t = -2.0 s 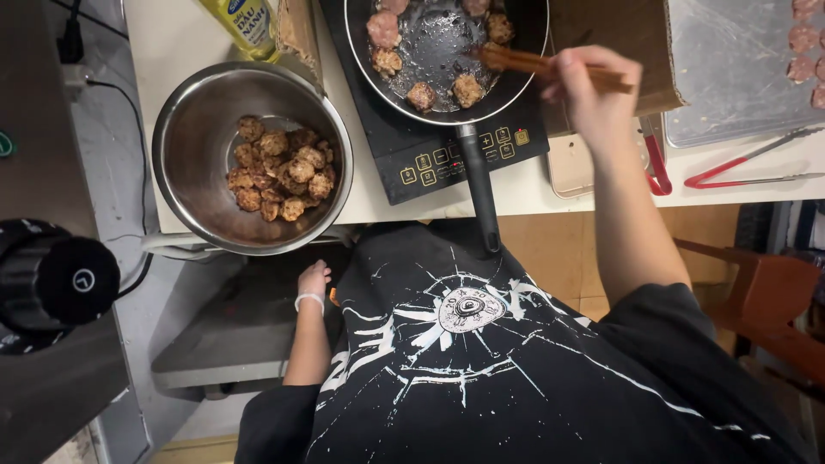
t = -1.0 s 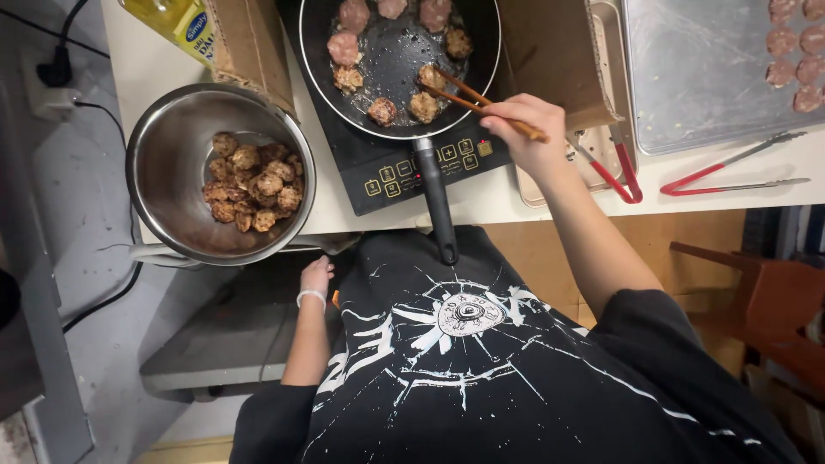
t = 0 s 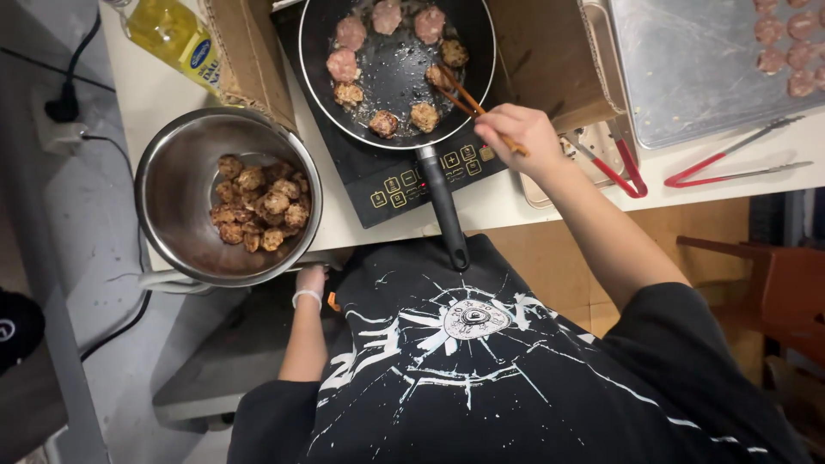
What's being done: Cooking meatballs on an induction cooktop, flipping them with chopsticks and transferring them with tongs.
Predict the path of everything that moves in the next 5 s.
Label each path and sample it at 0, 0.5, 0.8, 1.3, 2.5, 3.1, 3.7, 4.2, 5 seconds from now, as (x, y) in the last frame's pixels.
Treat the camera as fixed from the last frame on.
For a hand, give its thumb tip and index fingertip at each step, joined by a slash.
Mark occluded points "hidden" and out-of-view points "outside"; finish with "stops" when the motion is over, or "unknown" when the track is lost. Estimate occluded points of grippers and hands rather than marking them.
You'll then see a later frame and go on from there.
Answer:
wooden chopsticks: (477, 111) (504, 92) (497, 96) (484, 88) (494, 87) (490, 86) (494, 83) (475, 75) (479, 77)
browned meatball: (454, 53) (454, 53) (454, 53) (443, 51) (443, 59) (455, 51) (444, 48) stops
right hand: (479, 132)/(482, 124) (515, 77)/(508, 87) (504, 88)/(502, 94) (476, 98)/(481, 87) (490, 90)/(495, 86) (488, 93)/(488, 88) (495, 81)/(496, 81) (464, 90)/(470, 80) (472, 88)/(476, 85)

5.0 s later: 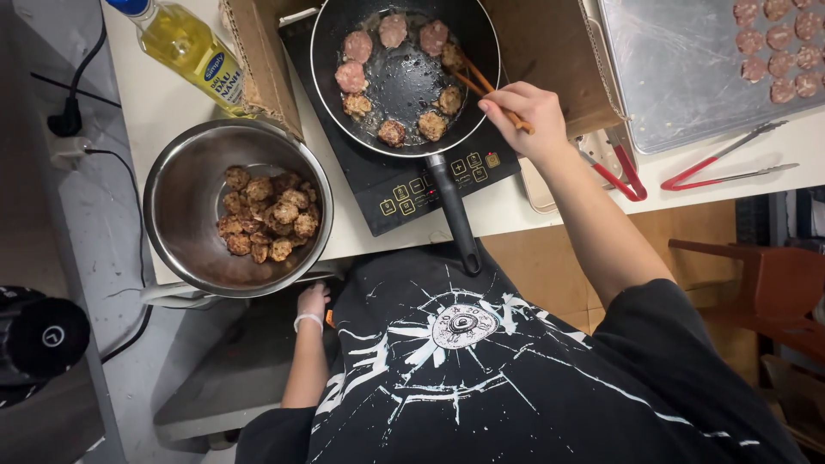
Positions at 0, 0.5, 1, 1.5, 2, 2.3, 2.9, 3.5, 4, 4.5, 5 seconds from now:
wooden chopsticks: (489, 93) (482, 104) (513, 77) (522, 77) (497, 80) (526, 87) (395, 172) (478, 97) (465, 90) (421, 80) (485, 68)
browned meatball: (451, 55) (450, 61) (450, 53) (461, 49) (455, 41) (436, 54) hidden hidden (280, 243) stops
right hand: (481, 104)/(485, 101) (475, 111)/(479, 106) (522, 68)/(511, 75) (546, 64)/(529, 76) (495, 89)/(498, 89) (567, 74)/(544, 89) (443, 157)/(431, 169) (492, 96)/(479, 103) (486, 79)/(478, 79) (419, 78)/(419, 76) (501, 67)/(496, 71)

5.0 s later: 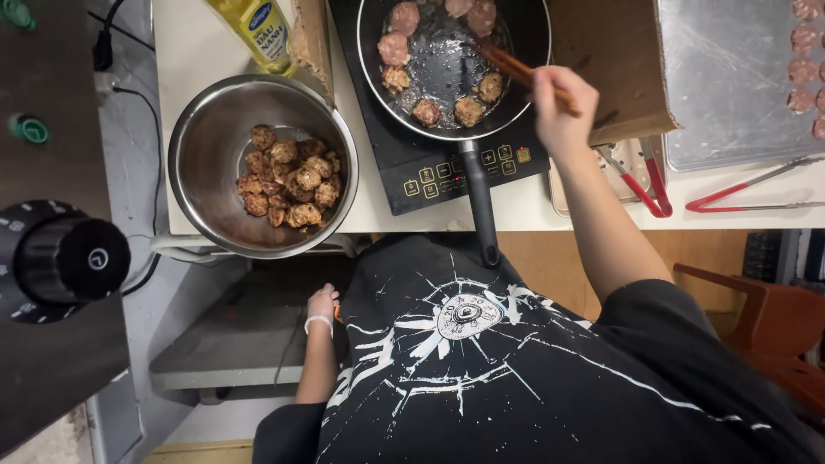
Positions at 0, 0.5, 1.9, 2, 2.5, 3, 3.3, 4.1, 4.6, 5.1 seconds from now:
wooden chopsticks: (522, 73) (514, 81) (529, 57) (536, 56) (489, 29) (528, 65) (524, 97) (490, 76) (471, 98) (736, 146)
pink raw meatball: (481, 17) (481, 17) (497, 64) (499, 64) (493, 72) stops
pink raw meatball: (458, 5) (458, 5) (458, 5) (458, 5) (461, 25) (478, 39) (467, 47) stops
left hand: (330, 283)/(335, 287) (331, 277)/(337, 280) (332, 276)/(339, 279) (333, 276)/(340, 279) (331, 278)/(338, 281) (334, 286)/(338, 290) (334, 280)/(340, 285) (332, 296)/(339, 300) (346, 304)/(352, 309) (488, 308)/(473, 319)
right hand: (539, 73)/(533, 77) (525, 71)/(521, 77) (540, 39)/(535, 51) (549, 36)/(540, 51) (494, 22)/(497, 25) (546, 56)/(538, 63) (533, 86)/(528, 93) (494, 69)/(494, 71) (489, 104)/(478, 107) (791, 171)/(769, 169)

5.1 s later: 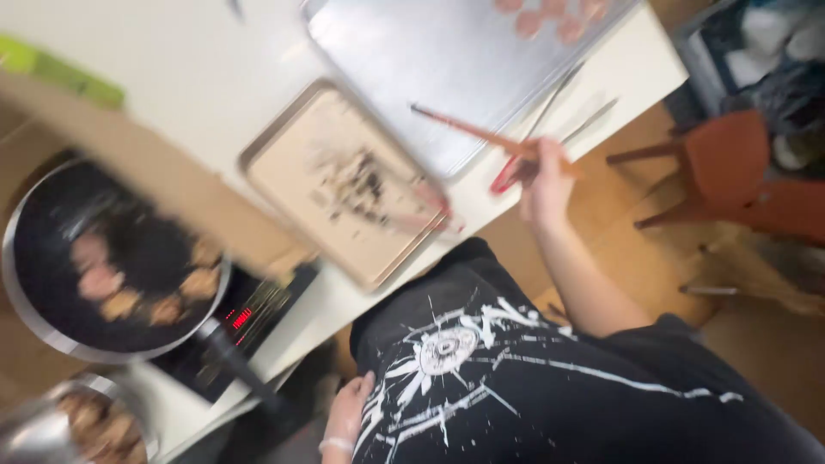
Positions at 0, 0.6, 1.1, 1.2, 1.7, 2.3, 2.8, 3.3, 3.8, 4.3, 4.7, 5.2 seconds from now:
wooden chopsticks: (490, 138) (521, 180) (520, 184) (519, 188) (513, 189) (495, 84) (527, 104) (632, 124) (554, 130) (551, 150) (550, 142) (551, 121)
pink raw meatball: hidden hidden hidden (567, 31) (502, 41) (291, 367) (133, 180) hidden hidden hidden hidden hidden
pink raw meatball: (524, 13) (524, 13) (524, 13) (524, 13) (524, 13) (524, 13) (524, 13) (524, 13) (524, 13) (516, 24) (499, 26) (479, 155)
left hand: (369, 378)/(368, 389) (560, 53)/(563, 20) (538, 90)/(544, 52) (533, 87)/(542, 60) (470, 48)/(487, 46) (310, 305)/(320, 276) (120, 158)/(144, 146) (286, 363)/(306, 289) (546, 13)/outside (520, 38)/(524, 21) (506, 31)/(507, 14) (457, 141)/(469, 120)
right hand: (547, 141)/(531, 145) (542, 169)/(527, 176) (538, 174)/(526, 181) (536, 177)/(524, 183) (534, 176)/(522, 184) (544, 70)/(530, 79) (580, 105)/(562, 110) (682, 133)/(667, 135) (592, 119)/(577, 126) (591, 140)/(577, 148) (589, 127)/(574, 137) (593, 105)/(583, 109)

